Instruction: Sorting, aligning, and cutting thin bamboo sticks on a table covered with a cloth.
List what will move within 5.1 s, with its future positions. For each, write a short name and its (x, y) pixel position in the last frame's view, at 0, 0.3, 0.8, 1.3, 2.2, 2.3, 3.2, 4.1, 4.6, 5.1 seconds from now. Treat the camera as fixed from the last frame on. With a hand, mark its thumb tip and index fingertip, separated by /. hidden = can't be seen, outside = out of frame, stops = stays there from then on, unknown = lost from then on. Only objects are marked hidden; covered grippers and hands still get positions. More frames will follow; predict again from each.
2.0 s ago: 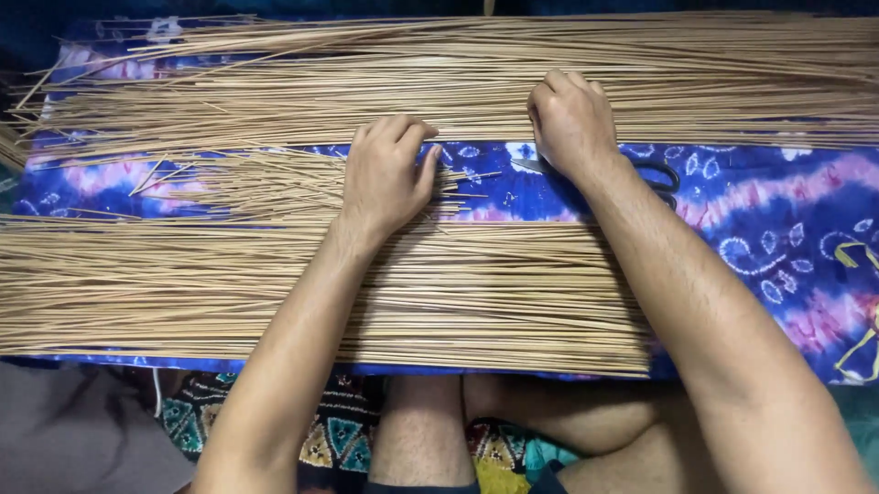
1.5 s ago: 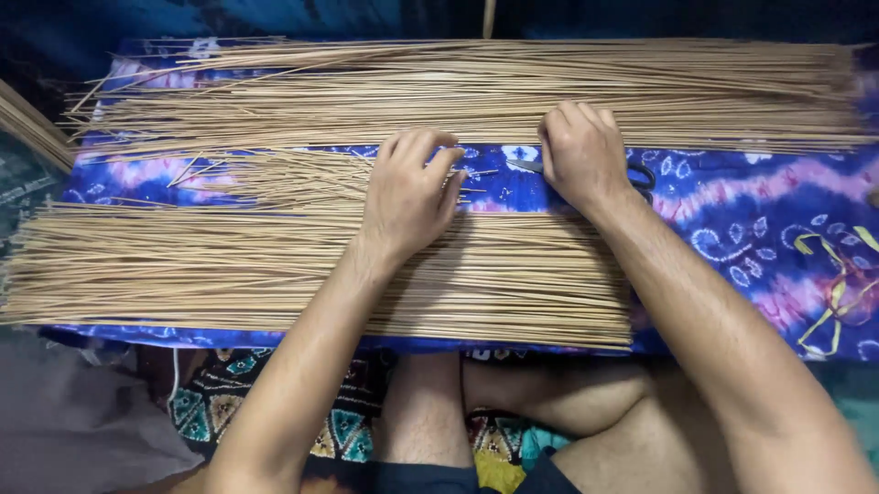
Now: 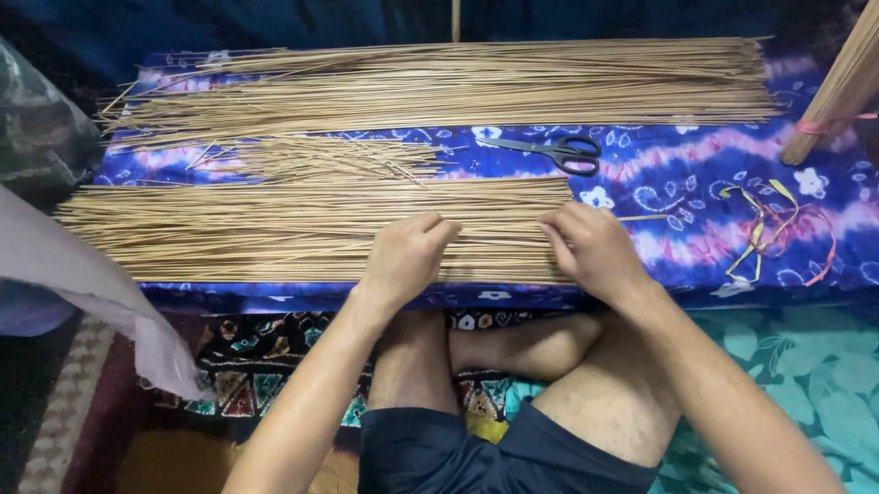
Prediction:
long thin bamboo stick: (391, 231) (317, 226) (326, 240) (320, 248) (329, 223) (330, 226) (353, 251) (356, 267) (353, 267) (378, 261)
shorter thin bamboo stick: hidden hidden hidden hidden (329, 227) (330, 230) (354, 247) (357, 263) (353, 264) (389, 258)
left hand: (445, 230)/(451, 238) (408, 218)/(420, 224) (396, 227)/(399, 225) (397, 238)/(401, 230) (396, 227)/(407, 233) (400, 230)/(412, 233) (450, 238)/(460, 241) (461, 247)/(471, 251) (453, 250)/(464, 253) (469, 255)/(472, 258)
right hand: (547, 230)/(544, 226) (580, 220)/(577, 215) (582, 227)/(578, 222) (581, 228)/(578, 225) (597, 228)/(595, 223) (597, 228)/(594, 225) (633, 222)/(639, 207) (636, 219)/(647, 206) (644, 219)/(668, 199) (500, 259)/(503, 259)

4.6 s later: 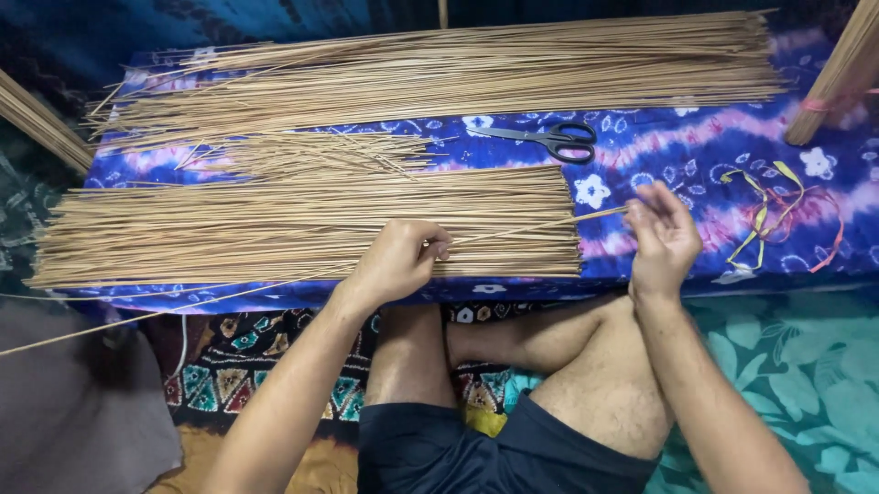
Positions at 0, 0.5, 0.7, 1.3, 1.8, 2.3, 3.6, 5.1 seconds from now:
long thin bamboo stick: (336, 268) (361, 261) (365, 252) (436, 247) (472, 241) (540, 253) (576, 261) (542, 269)
shorter thin bamboo stick: (336, 265) (372, 257) (379, 250) (450, 248) (493, 243) (575, 259) (632, 276) (628, 315)
left hand: (438, 246)/(450, 249) (454, 252)/(457, 254) (450, 250)/(449, 251) (457, 250)/(454, 253) (425, 241)/(424, 244) (440, 246)/(436, 247) (403, 236)/(404, 241) (445, 247)/(457, 234)
right hand: (635, 207)/(660, 186) (486, 255)/(490, 254) (499, 247)/(506, 252) (488, 259)/(492, 259) (522, 252)/(524, 252) (520, 258)/(523, 261) (533, 256)/(531, 260) (518, 256)/(506, 269)

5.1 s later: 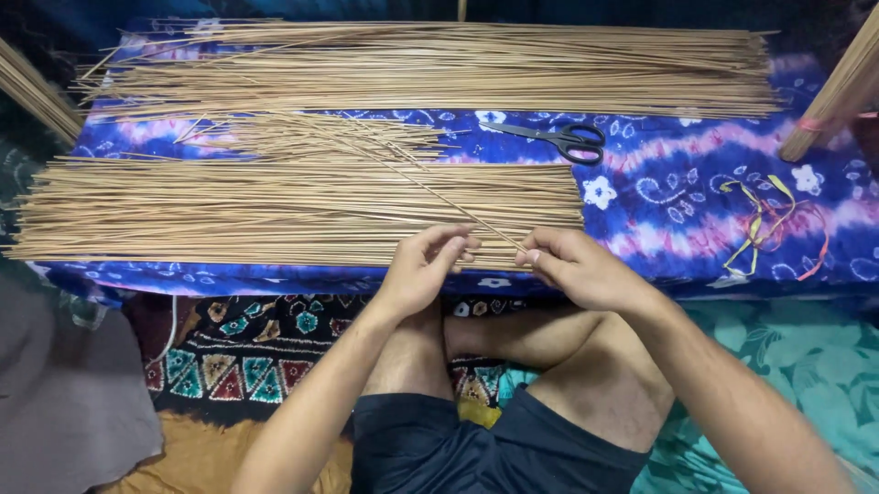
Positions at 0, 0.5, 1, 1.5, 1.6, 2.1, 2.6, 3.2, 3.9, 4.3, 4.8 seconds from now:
black-handled scissors: (554, 137) (554, 137) (555, 136) (559, 133) (569, 137) (549, 136) (478, 200) (477, 203) (477, 202) (477, 201) (505, 151)
long thin bamboo stick: (556, 268) (515, 274) (472, 243) (469, 239) (469, 240) (473, 252) (471, 254) (471, 256) (470, 255) (471, 257) (547, 331)
shorter thin bamboo stick: (639, 316) (577, 336) (547, 319) (542, 311) (545, 314) (554, 329) (555, 339) (556, 341) (554, 339) (551, 335) (550, 332)
left hand: (461, 241)/(473, 229) (450, 203)/(459, 188) (450, 203)/(461, 187) (450, 207)/(459, 191) (449, 207)/(457, 191) (440, 203)/(451, 184) (450, 217)/(465, 210) (450, 221)/(466, 220) (449, 221)/(464, 218) (451, 219)/(466, 214) (448, 214)/(462, 197)
right hand: (533, 253)/(520, 266) (524, 268)/(507, 273) (591, 155)/(586, 136) (596, 152)/(604, 145) (604, 159)/(610, 148) (553, 176)/(586, 162) (507, 232)/(532, 205) (510, 235)/(535, 209) (511, 229)/(535, 205) (517, 224)/(541, 205) (532, 181)/(547, 167)

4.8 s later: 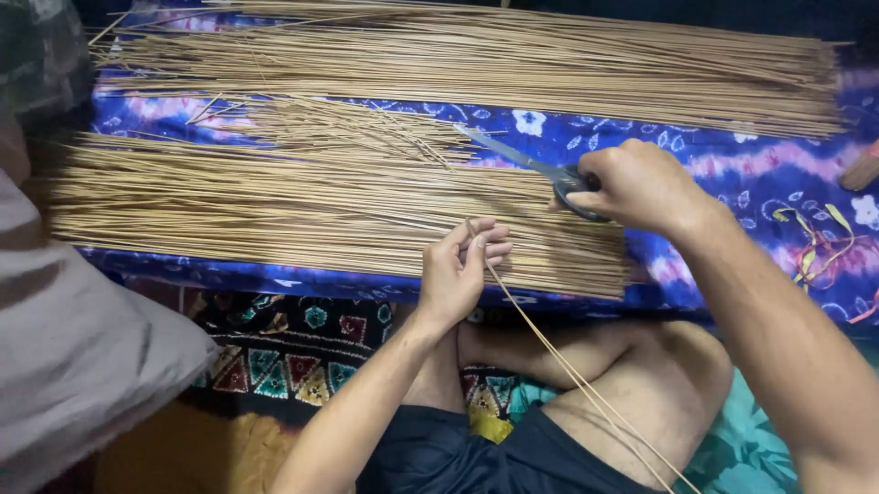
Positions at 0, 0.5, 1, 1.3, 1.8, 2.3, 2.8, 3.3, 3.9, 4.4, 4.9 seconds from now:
black-handled scissors: (547, 170) (568, 159) stops
long thin bamboo stick: (577, 377) (578, 374) (582, 335) (636, 298) (608, 288) (588, 272) (485, 266) (423, 261) (332, 251) (294, 258) (290, 273)
shorter thin bamboo stick: (580, 379) (580, 377) (584, 338) (639, 300) (608, 289) (587, 276) (484, 268) (423, 263) (331, 254) (294, 259) (289, 276)
left hand: (478, 236)/(494, 218) (476, 229)/(490, 213) (422, 202)/(431, 182) (346, 200)/(350, 178) (498, 269)/(505, 224) (439, 247)/(442, 247) (498, 269)/(495, 269) (485, 269)/(482, 264) (452, 247)/(452, 248) (509, 272)/(505, 277) (497, 265)/(496, 268)
right hand: (573, 206)/(590, 190) (625, 150)/(617, 136) (532, 288)/(510, 293) (568, 279)/(569, 293) (548, 278)/(542, 278) (583, 271)/(579, 272) (543, 280)/(538, 281) (562, 275)/(557, 272) (612, 269)/(604, 264) (555, 286)/(548, 282) (585, 267)/(579, 253)

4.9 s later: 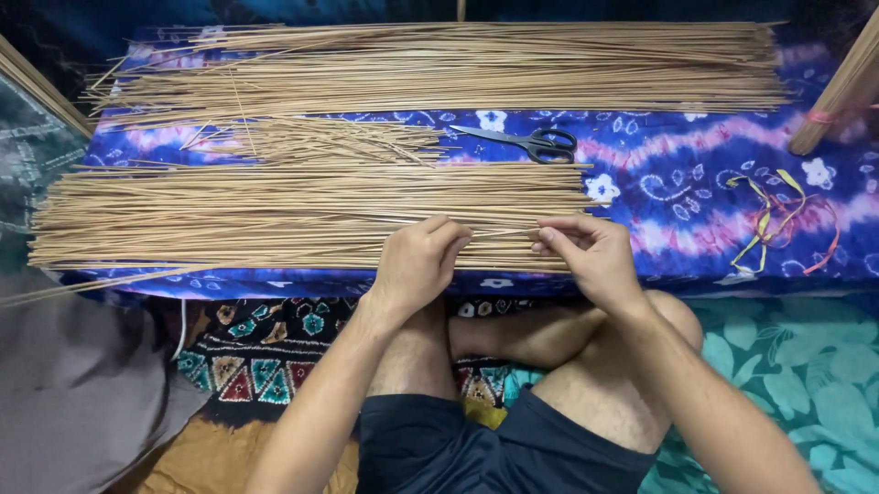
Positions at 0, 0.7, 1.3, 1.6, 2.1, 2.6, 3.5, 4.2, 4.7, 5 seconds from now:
long thin bamboo stick: (275, 262) (280, 294) (275, 268) (283, 271) (302, 260) (324, 253) (316, 250) (316, 210) hidden hidden
shorter thin bamboo stick: (275, 265) (280, 298) (275, 271) (283, 273) (302, 262) (324, 256) (316, 251) (316, 214) hidden hidden
left hand: (464, 238)/(464, 241) (476, 240)/(482, 240) (480, 251)/(479, 255) (479, 250)/(480, 249) (446, 242)/(449, 239) (444, 236)/(447, 235) (443, 239)/(446, 237) (438, 204)/(440, 206) (454, 223)/(433, 184) (456, 221)/(435, 181)
right hand: (547, 234)/(540, 221) (547, 228)/(555, 208) (552, 256)/(547, 247) (561, 247)/(558, 239) (584, 231)/(586, 220) (613, 216)/(619, 202) (601, 231)/(602, 219) (591, 214)/(597, 202) (616, 192)/(610, 173) (617, 185)/(600, 165)

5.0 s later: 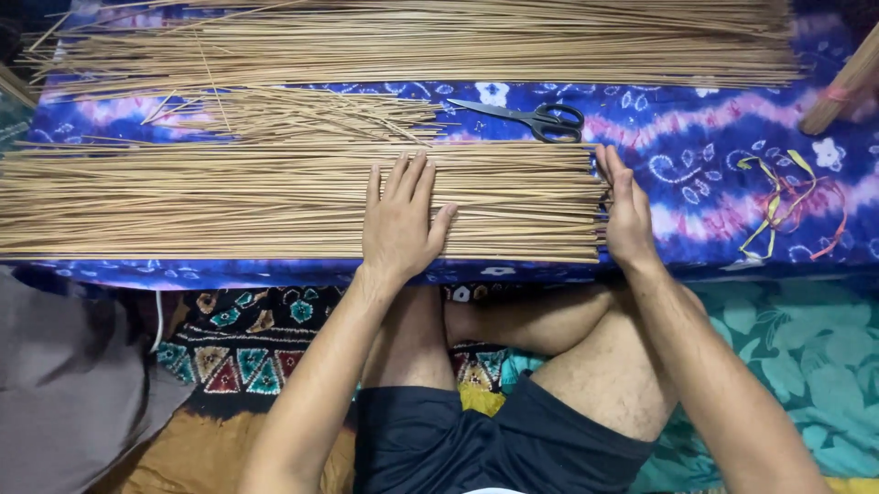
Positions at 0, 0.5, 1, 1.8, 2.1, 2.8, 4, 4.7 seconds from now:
short bamboo offcut: (214, 86) (214, 86) (214, 86) (214, 86) (214, 86) (214, 86) (214, 86) (202, 48)
left hand: (456, 207)/(432, 163) (455, 206)/(432, 164) (455, 208)/(431, 166) (455, 206)/(431, 166) (453, 207)/(431, 168) (453, 203)/(431, 166) (283, 119)/(278, 107) (202, 97)/(201, 92)
right hand: (629, 170)/(609, 146) (615, 146)/(593, 123) (640, 180)/(606, 144) (612, 148)/(611, 118) (592, 153)/(590, 124) (573, 167)/(573, 138) (522, 91)/(529, 76) (503, 84)/(499, 77)

